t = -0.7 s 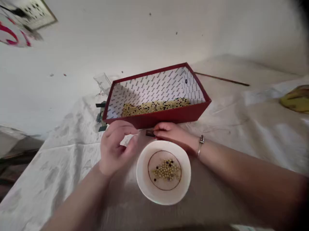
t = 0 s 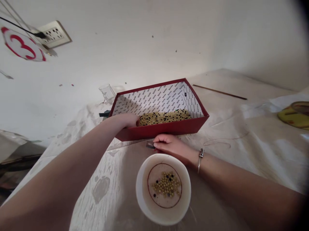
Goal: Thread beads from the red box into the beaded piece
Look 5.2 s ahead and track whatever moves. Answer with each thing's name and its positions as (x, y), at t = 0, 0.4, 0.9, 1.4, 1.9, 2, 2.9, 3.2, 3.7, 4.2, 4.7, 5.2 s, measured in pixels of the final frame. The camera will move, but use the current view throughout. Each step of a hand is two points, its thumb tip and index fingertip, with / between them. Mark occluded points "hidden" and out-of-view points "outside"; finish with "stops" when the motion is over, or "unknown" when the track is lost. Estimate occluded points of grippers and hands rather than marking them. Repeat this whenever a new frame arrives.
left hand: (137, 131)/(139, 129) (139, 117)/(137, 117) (152, 148)/(155, 143) (151, 146)/(153, 142) (151, 149)/(155, 144) (152, 148)/(154, 143) (150, 147)/(150, 145) stops

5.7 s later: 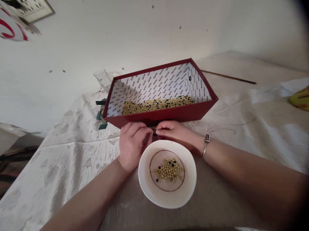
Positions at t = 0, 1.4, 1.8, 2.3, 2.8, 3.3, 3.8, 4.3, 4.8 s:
left hand: (151, 134)/(152, 132) (149, 133)/(149, 132) (150, 134)/(151, 131) (153, 136)/(154, 134) (150, 133)/(150, 132) (140, 129)/(141, 129) (143, 125)/(148, 120) (141, 116)/(141, 114) (141, 100)/(139, 101)

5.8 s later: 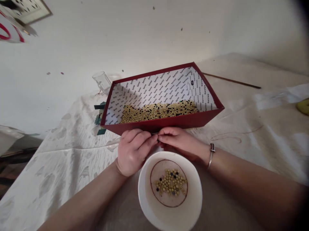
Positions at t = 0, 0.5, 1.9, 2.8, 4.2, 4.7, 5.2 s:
left hand: (152, 144)/(157, 136) (155, 142)/(157, 137) (152, 142)/(153, 139) stops

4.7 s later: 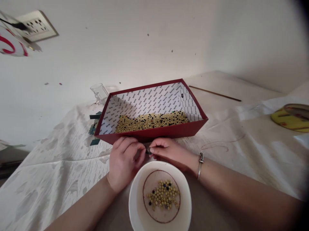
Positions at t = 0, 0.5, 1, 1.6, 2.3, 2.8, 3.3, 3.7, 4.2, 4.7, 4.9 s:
left hand: (143, 151)/(144, 151) (143, 151)/(144, 150) (138, 175)/(144, 170) (135, 130)/(134, 129) (136, 121)/(134, 121) (145, 155)/(150, 149) (147, 152)/(145, 149) (144, 152)/(145, 150) stops

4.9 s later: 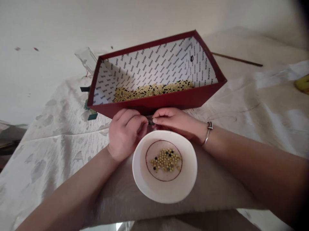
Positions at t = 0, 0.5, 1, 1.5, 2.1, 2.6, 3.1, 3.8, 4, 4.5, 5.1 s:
left hand: (146, 125)/(147, 123) (147, 124)/(147, 122) (146, 123)/(146, 119) (145, 124)/(146, 121) (145, 124)/(146, 123) (138, 138)/(142, 134) (128, 91)/(128, 92) (128, 87)/(124, 88) (130, 89)/(127, 92) (147, 125)/(150, 120) (147, 123)/(147, 122)

